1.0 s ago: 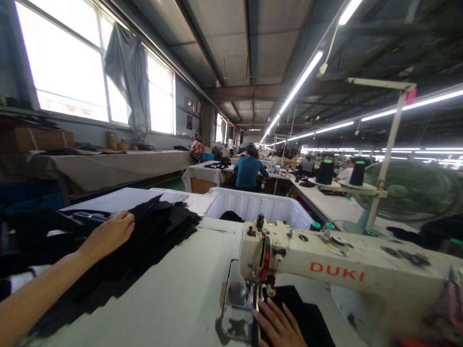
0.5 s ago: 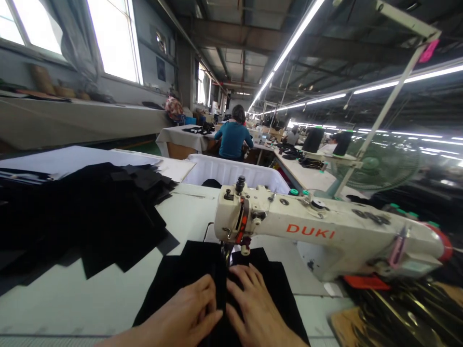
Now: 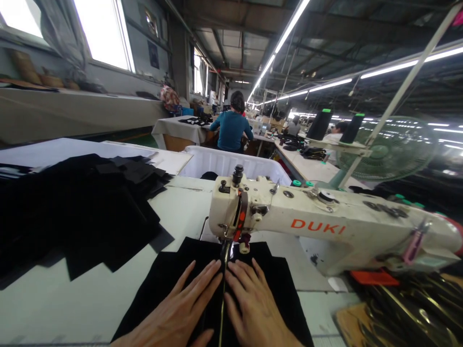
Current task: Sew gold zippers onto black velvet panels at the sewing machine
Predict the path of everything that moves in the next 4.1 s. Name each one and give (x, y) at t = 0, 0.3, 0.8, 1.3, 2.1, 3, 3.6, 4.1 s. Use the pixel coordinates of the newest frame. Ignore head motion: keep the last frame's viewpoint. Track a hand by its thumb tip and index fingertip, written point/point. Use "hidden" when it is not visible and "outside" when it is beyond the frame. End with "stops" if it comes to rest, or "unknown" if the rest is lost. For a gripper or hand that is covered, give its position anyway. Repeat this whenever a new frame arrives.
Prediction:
black velvet panel with gold zipper: (257, 289) (253, 279) (253, 281) (252, 280) (253, 280) (254, 276) (253, 284) (256, 309)
plain black velvet panel: (174, 289) (177, 278) (173, 283) (174, 277) (172, 276) (178, 272) (175, 278) (161, 305)
left hand: (200, 322)/(227, 279) (208, 302)/(227, 261) (206, 313)/(228, 269) (212, 308)/(227, 266) (212, 303)/(229, 268) (215, 291)/(228, 259) (216, 282)/(228, 251) outside/(211, 345)
right hand: (226, 294)/(221, 273) (226, 277)/(221, 258) (224, 289)/(221, 271) (224, 287)/(221, 270) (225, 286)/(221, 269) (226, 276)/(222, 258) (228, 269)/(221, 252) outside/(215, 342)

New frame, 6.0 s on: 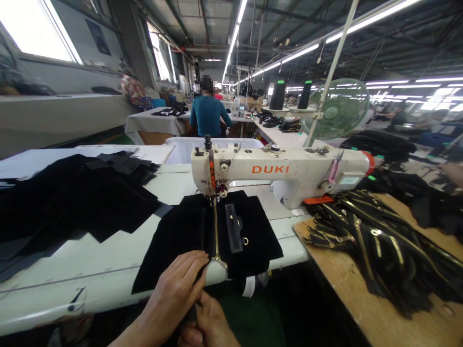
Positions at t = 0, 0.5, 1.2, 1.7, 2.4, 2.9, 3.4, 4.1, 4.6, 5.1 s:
black velvet panel with gold zipper: (242, 234) (237, 231) (235, 229) (238, 228) (234, 214) (237, 207) (239, 205) stops
plain black velvet panel: (176, 239) (172, 239) (172, 238) (174, 228) (176, 215) (180, 202) (181, 198) stops
right hand: (192, 301)/(189, 308) (223, 257)/(215, 251) (219, 257)/(208, 251) (219, 251)/(215, 259) (211, 228)/(209, 231) (215, 216)/(208, 216) (220, 210)/(220, 206) (221, 209)/(216, 205) (216, 212)/(211, 207) (216, 211)/(211, 208)

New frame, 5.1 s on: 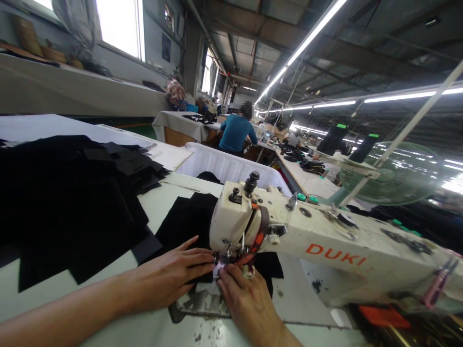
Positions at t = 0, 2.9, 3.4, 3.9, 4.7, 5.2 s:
black velvet panel with gold zipper: (257, 270) outside outside outside outside outside
plain black velvet panel: (181, 236) outside outside hidden outside outside
left hand: (187, 279)/(221, 269) outside outside outside outside outside

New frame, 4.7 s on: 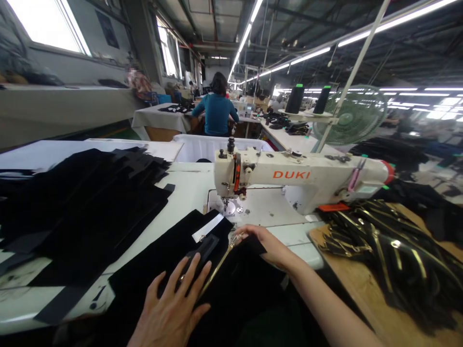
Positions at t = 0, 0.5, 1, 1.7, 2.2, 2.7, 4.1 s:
black velvet panel with gold zipper: (192, 255) (184, 270) (189, 285) (189, 317) (142, 297) (203, 237) (218, 249)
plain black velvet panel: (239, 289) (239, 284) (240, 285) (252, 318) (208, 316) (133, 299) (146, 270)
left hand: (194, 293)/(210, 265) (210, 270)/(211, 243) (210, 265)/(211, 259) (212, 295)/(217, 309) (196, 232)/(207, 239) (187, 269)/(196, 244) (185, 302)/(193, 268)
right hand: (240, 232)/(236, 236) (237, 250)/(239, 254) (230, 254)/(224, 235) (230, 298)/(230, 293) (216, 263)/(216, 271) (221, 309)/(216, 323) (201, 293)/(198, 269)

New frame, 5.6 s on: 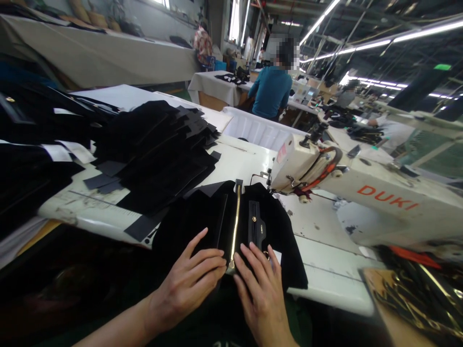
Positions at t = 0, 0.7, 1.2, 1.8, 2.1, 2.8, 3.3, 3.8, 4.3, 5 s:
black velvet panel with gold zipper: (260, 236) (261, 236) (280, 257) (286, 236) (290, 226) (296, 224) (299, 220) stops
plain black velvet panel: (194, 229) (194, 229) (217, 231) (226, 216) (242, 205) (241, 196) (252, 192) (252, 188) (255, 189) (242, 193)
left hand: (218, 272)/(231, 273) (215, 277)/(237, 252) (246, 260)/(270, 236) (262, 193)/(266, 191) (262, 194)/(263, 195) (267, 216)/(267, 223) (273, 208)/(269, 216) (277, 205)/(271, 212) (278, 206)/(273, 213) (267, 221)/(276, 223)
right hand: (243, 276)/(234, 256) (245, 272)/(235, 250) (262, 273)/(259, 258) (277, 203)/(272, 198) (281, 192)/(278, 188) (273, 244)/(268, 228) (237, 239)/(235, 237) (253, 221)/(248, 214) unknown

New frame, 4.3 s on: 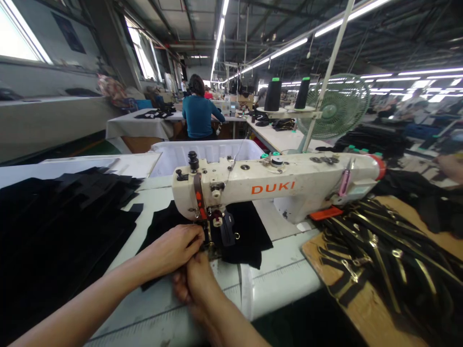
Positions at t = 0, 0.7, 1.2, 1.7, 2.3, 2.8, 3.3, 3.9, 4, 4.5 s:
plain black velvet panel: (170, 236) (164, 244) stops
pink thread snips: (345, 180) (345, 180) (345, 180) (345, 180) (345, 180) (323, 197) (295, 218) (215, 259) stops
left hand: (204, 239)/(203, 248) (202, 259)/(213, 254) (194, 273)/(211, 260) (196, 272)/(209, 263) (200, 257)/(208, 256) (201, 257)/(207, 261) stops

